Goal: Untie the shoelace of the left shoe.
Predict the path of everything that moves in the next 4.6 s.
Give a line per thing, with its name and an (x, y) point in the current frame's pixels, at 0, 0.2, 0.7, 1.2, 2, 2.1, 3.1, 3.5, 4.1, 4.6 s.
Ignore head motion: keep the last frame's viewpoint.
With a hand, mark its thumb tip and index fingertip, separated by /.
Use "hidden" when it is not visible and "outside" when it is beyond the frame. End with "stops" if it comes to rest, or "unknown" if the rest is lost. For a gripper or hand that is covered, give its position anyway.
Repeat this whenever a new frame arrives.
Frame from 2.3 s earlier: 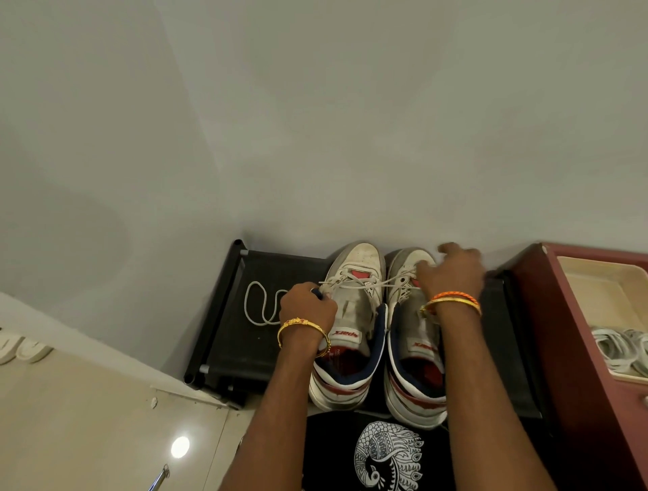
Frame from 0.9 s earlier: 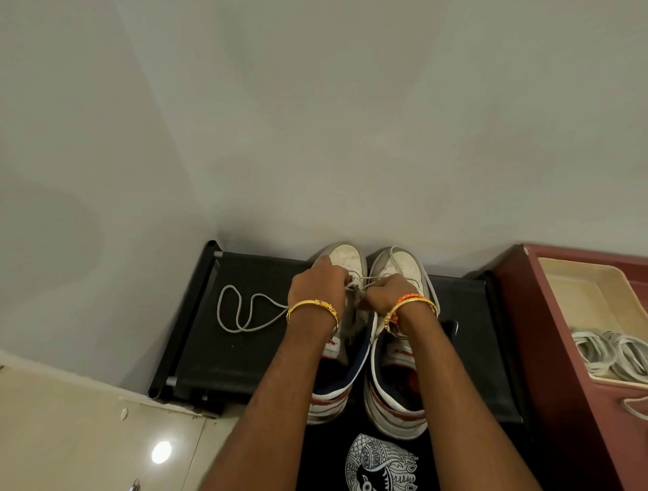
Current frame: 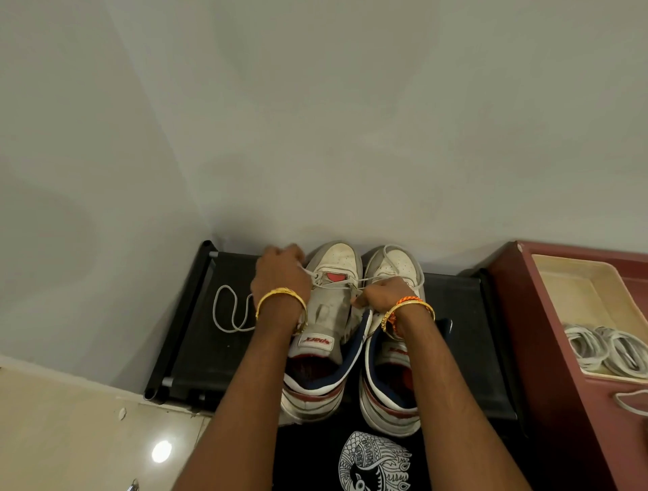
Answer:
white sneaker with navy lining: (324, 326) (333, 330) (322, 329) (341, 335) (324, 329) stops
loose white shoelace: (324, 280) (348, 284) (294, 264) (269, 302) (272, 298) (278, 296) (310, 278) stops
left hand: (306, 267)/(309, 258) (340, 290)/(339, 273) (244, 236)/(247, 233) (344, 285)/(342, 269) (164, 252)/(170, 253) (204, 248)/(178, 265) (301, 289)/(295, 282) stops
right hand: (354, 303)/(359, 306) (356, 303)/(358, 307) (353, 302)/(356, 306) (357, 302)/(359, 305) (352, 302)/(359, 305) (349, 297)/(359, 303) (370, 265)/(367, 268) (349, 266)/(357, 254) (357, 267)/(356, 268) (345, 269)/(345, 269)

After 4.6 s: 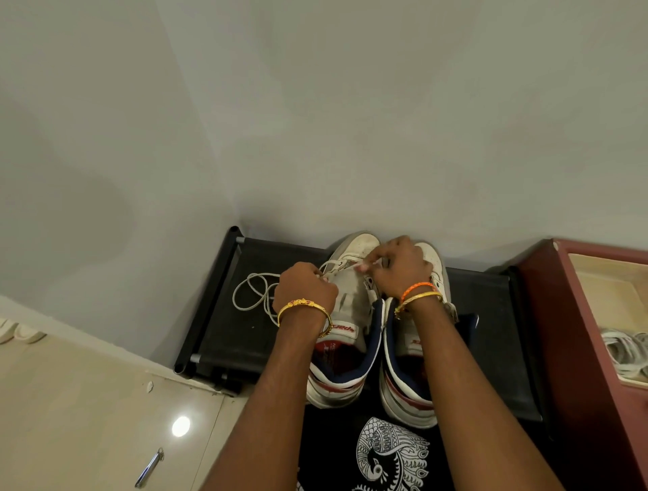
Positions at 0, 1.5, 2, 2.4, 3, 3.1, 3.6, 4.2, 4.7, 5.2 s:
white sneaker with navy lining: (346, 319) (348, 316) (347, 316) (347, 317) (358, 319) (360, 319) (350, 319) (356, 319) (349, 318) (356, 318)
loose white shoelace: (332, 267) (346, 269) (363, 265) (368, 267) (309, 262) (309, 260) (370, 265) (372, 264) (364, 262) (373, 266)
left hand: (326, 276)/(321, 273) (323, 276)/(318, 273) (323, 276)/(317, 272) (325, 277)/(319, 271) (365, 272)/(368, 262) (364, 272)/(365, 252) (350, 272)/(361, 260) (373, 279)/(372, 264) (347, 250)/(344, 253) (362, 268)/(363, 267)
right hand: (369, 260)/(370, 259) (387, 231)/(380, 236) (400, 247)/(397, 249) (446, 234)/(455, 243) (369, 281)/(374, 267) (366, 286)/(372, 278) (388, 295)/(390, 297) (388, 294)/(387, 293) (382, 289)/(390, 289) (375, 283)/(390, 294)

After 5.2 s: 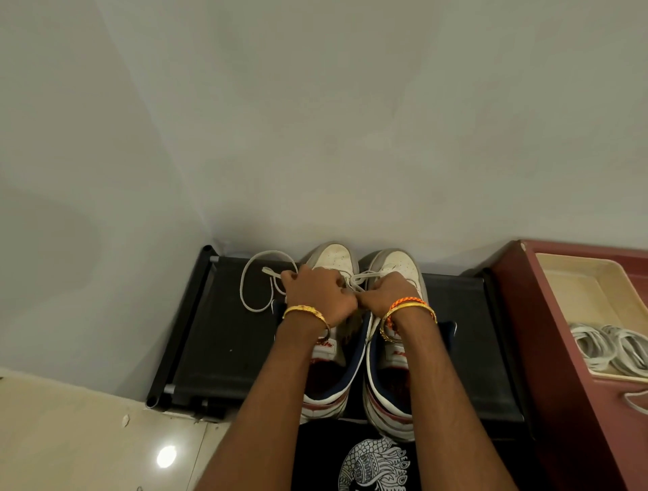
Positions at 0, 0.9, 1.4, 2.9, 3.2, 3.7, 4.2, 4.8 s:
white sneaker with navy lining: (336, 332) (322, 333) (332, 332) (336, 332) (328, 334) (328, 333) (322, 334) (330, 335)
loose white shoelace: (349, 278) (325, 272) (334, 274) (279, 280) (317, 270) (305, 278) (253, 288) (257, 312)
left hand: (340, 281)/(341, 279) (278, 232)/(282, 234) (329, 279)/(320, 262) (334, 278)/(328, 272) (314, 259)/(314, 259) (275, 259)/(275, 262) (312, 288)/(277, 266) (309, 302)/(312, 291)
right hand: (353, 295)/(368, 305) (353, 302)/(367, 304) (353, 295)/(356, 292) (349, 291)/(361, 301) (352, 290)/(365, 302) (360, 296)/(377, 304) (345, 279)/(351, 273) (328, 279)/(321, 275)

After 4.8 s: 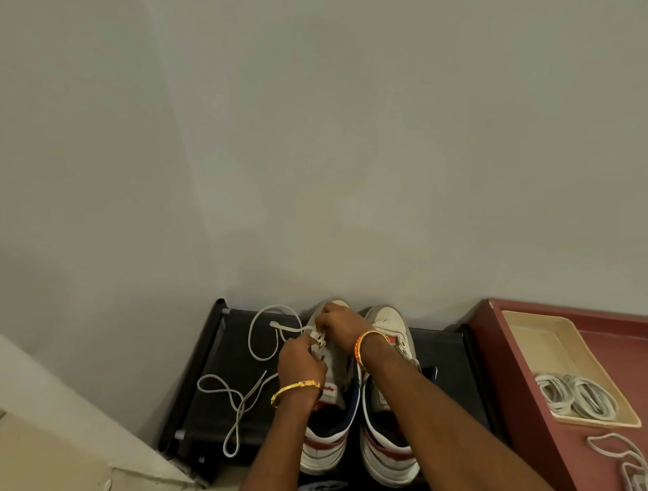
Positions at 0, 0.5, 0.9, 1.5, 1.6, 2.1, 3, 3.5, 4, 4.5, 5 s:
loose white shoelace: (265, 359) (286, 337) (323, 319) (306, 329) (307, 328) (331, 303) (316, 326) (315, 326) (315, 325) (328, 329) (360, 345)
left hand: (313, 349)/(315, 340) (303, 349)/(301, 337) (310, 352)/(301, 338) (310, 351)/(304, 335) (309, 352)/(303, 335) (308, 350)/(298, 336) (311, 349)/(301, 333) (310, 347)/(302, 334) (308, 346)/(299, 332) (301, 347)/(292, 332) (294, 347)/(287, 332)
right hand: (328, 330)/(322, 326) (335, 322)/(336, 318) (366, 228)/(375, 227) (332, 325)/(337, 320) (327, 327)/(336, 320) (353, 262)/(359, 276) (329, 325)/(332, 320) (329, 321)/(330, 315) (323, 330)/(327, 320) (343, 342)/(346, 351) (382, 330)/(399, 353)

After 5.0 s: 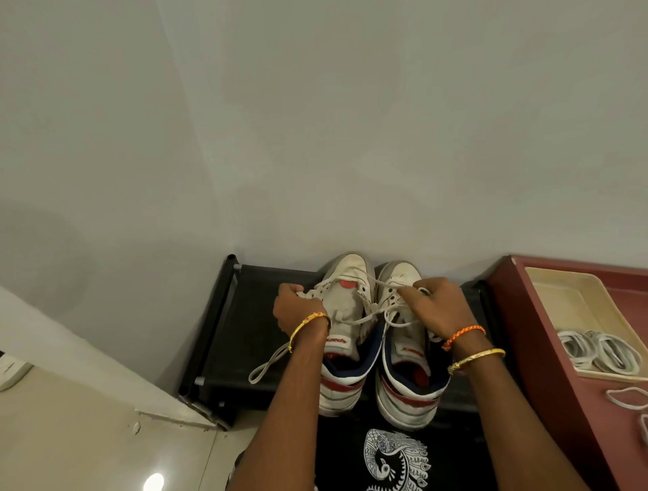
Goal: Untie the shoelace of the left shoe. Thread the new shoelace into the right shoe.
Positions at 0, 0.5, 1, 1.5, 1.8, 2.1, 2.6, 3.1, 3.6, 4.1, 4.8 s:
loose white shoelace: (375, 302) (429, 265) (423, 224) (493, 223) (479, 259) (513, 343) outside outside stops
coiled white shoelace: (576, 348) (576, 348) (576, 348) (576, 348) (576, 348) (576, 348) (576, 348) (576, 348) (569, 351) outside (509, 294)
left hand: (308, 302)/(300, 288) (367, 279)/(353, 272) (520, 157)/(544, 160) outside (625, 290)/outside outside (471, 364)/(430, 355) (442, 348)/(416, 352) (431, 347)/(408, 349) (470, 310)/(449, 335) (409, 261)/(406, 266)
right hand: (400, 285)/(418, 308) (498, 206)/(517, 225) (476, 235)/(471, 208) outside outside outside outside outside (581, 337)/(560, 328) (647, 252)/(634, 227) (516, 291)/(508, 278)

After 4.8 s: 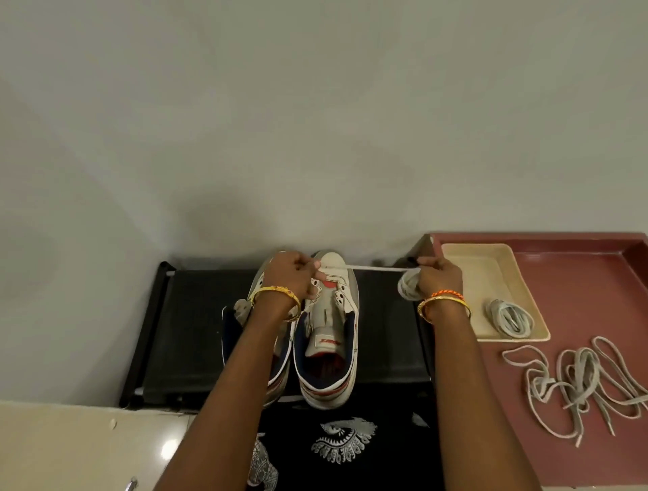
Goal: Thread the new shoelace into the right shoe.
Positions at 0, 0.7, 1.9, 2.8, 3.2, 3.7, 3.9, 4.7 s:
coiled white shoelace: (409, 282) (386, 324) (384, 332) (390, 327) (387, 323) (372, 319) (372, 322) (392, 327)
left hand: (316, 261)/(316, 266) (335, 271)/(337, 273) (337, 293)/(340, 286) (303, 277)/(300, 266) (257, 240)/(259, 240) (311, 252)/(309, 254) (313, 259)/(312, 260) (308, 284)/(311, 283)
right hand: (423, 275)/(417, 262) (344, 274)/(340, 270) (340, 286)/(346, 284) (336, 292)/(349, 280) (328, 285)/(340, 269) (319, 260)/(318, 260) (323, 263)/(319, 262) (319, 285)/(318, 284)

